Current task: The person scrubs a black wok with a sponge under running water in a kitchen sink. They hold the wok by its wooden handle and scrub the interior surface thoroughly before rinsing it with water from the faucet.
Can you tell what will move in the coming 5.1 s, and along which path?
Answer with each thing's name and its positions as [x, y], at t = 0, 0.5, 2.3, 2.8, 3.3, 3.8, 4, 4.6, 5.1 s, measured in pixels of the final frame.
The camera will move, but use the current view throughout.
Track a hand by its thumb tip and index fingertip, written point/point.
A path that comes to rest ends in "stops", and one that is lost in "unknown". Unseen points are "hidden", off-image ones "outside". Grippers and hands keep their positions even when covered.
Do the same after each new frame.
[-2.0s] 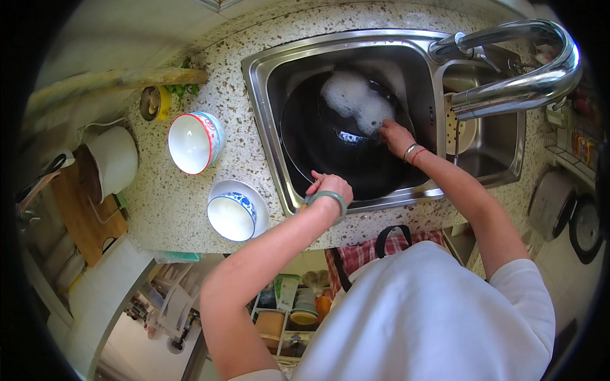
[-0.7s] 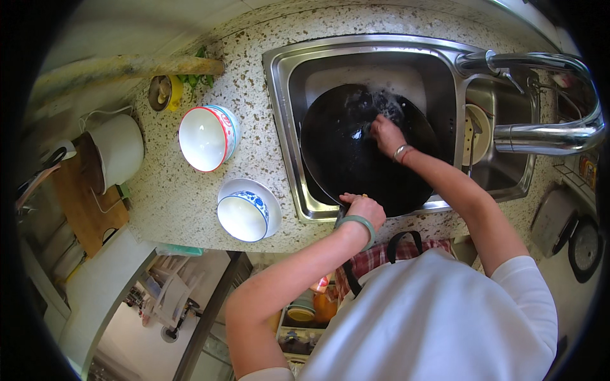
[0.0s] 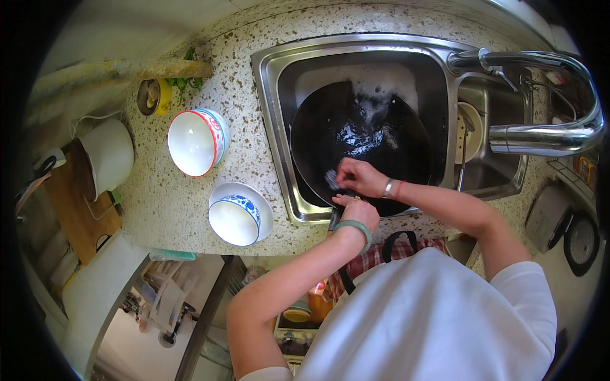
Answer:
black wok with wooden handle: [361, 149] [361, 148] [353, 155] [350, 156] [353, 155] [349, 159] stops
gray scouring sponge: [333, 179] [364, 167] [378, 163] [364, 155] [366, 120] [355, 139] [356, 140] [357, 121] [338, 152]
left hand: [360, 216]/[359, 199] [361, 216]/[360, 198] [359, 220]/[358, 217] [364, 220]/[360, 220] [360, 220]/[357, 220] [355, 224]/[352, 224] stops
right hand: [347, 180]/[347, 176] [376, 169]/[374, 166] [385, 163]/[381, 161] [372, 160]/[371, 158] [374, 128]/[372, 123] [365, 146]/[362, 143] [365, 149]/[363, 146] [362, 129]/[360, 126] [349, 157]/[346, 154]

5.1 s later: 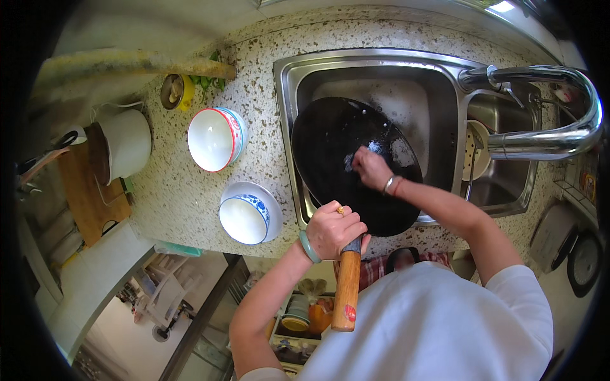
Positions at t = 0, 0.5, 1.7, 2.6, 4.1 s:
gray scouring sponge: [350, 163] [359, 122] [379, 150] [381, 184] [372, 124]
right hand: [361, 168]/[357, 165] [371, 129]/[365, 124] [387, 147]/[383, 145] [393, 189]/[388, 184] [378, 135]/[377, 129]

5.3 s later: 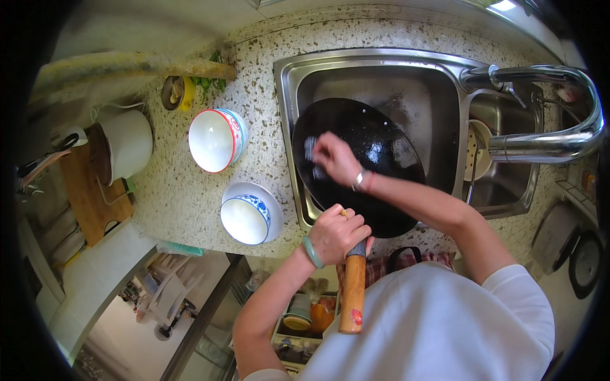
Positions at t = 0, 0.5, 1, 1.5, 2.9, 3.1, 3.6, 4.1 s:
gray scouring sponge: [311, 149] [332, 115] [371, 126] [362, 124] [383, 141] [362, 159] [372, 125] [374, 115]
right hand: [315, 157]/[319, 152] [338, 106]/[341, 102] [382, 137]/[376, 129] [366, 135]/[366, 132] [390, 151]/[386, 148] [376, 157]/[373, 156] [380, 134]/[377, 127] [381, 128]/[378, 122]

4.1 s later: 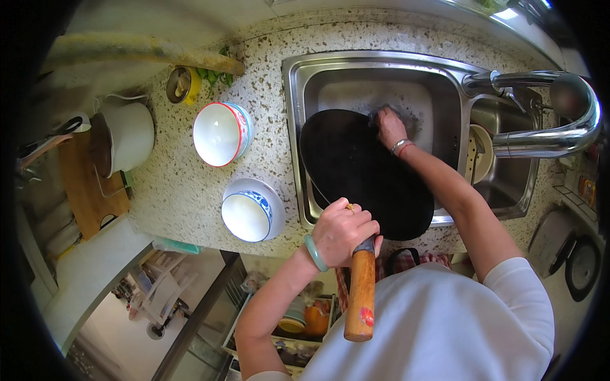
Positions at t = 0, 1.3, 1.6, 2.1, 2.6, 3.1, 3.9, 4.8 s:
gray scouring sponge: [375, 118] [360, 122] [364, 134] [373, 160] [373, 168] [384, 142] [376, 179] [387, 124]
right hand: [381, 131]/[378, 125] [366, 131]/[366, 126] [374, 141]/[370, 136] [383, 162]/[382, 159] [383, 169]/[381, 165] [390, 152]/[389, 149] [387, 177]/[385, 175] [394, 132]/[393, 128]

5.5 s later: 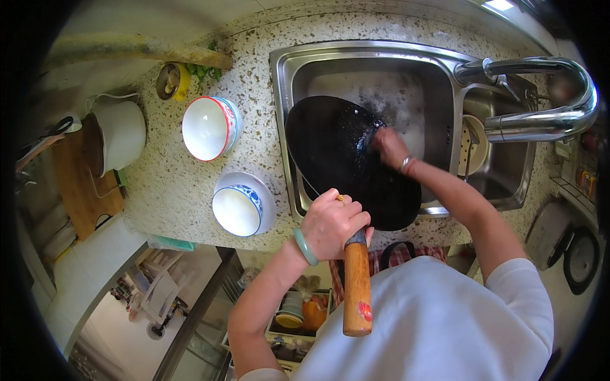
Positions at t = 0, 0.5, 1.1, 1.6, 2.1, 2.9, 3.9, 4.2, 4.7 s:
gray scouring sponge: [370, 140] [359, 125] [349, 122] [351, 119] [376, 130] [373, 139] [381, 110] [391, 108] [356, 141]
right hand: [378, 149]/[376, 148] [366, 133]/[365, 132] [361, 132]/[359, 129] [365, 127]/[362, 125] [386, 140]/[380, 135] [383, 147]/[379, 145] [390, 115]/[386, 110] [395, 110]/[393, 106] [363, 146]/[362, 141]

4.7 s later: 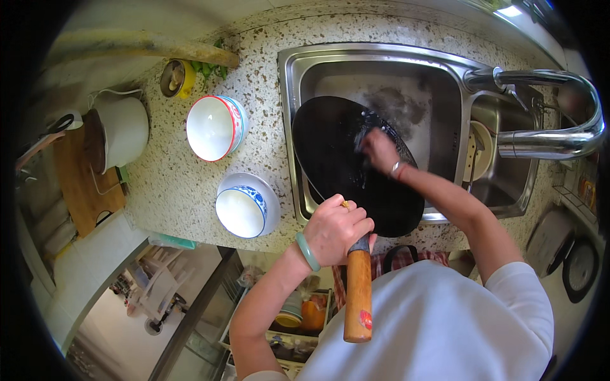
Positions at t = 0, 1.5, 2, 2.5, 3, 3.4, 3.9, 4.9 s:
black wok with wooden handle: [358, 167] [356, 169] [357, 166] [359, 170] [362, 171] [368, 176] stops
gray scouring sponge: [360, 144] [372, 181] [382, 164] [381, 157] [375, 151] [387, 154] [394, 163] [389, 157]
right hand: [367, 149]/[366, 144] [380, 182]/[378, 180] [390, 168]/[383, 161] [390, 159]/[385, 154] [385, 151]/[380, 147] [397, 154]/[391, 149] [403, 162]/[398, 159] [400, 161]/[396, 157]

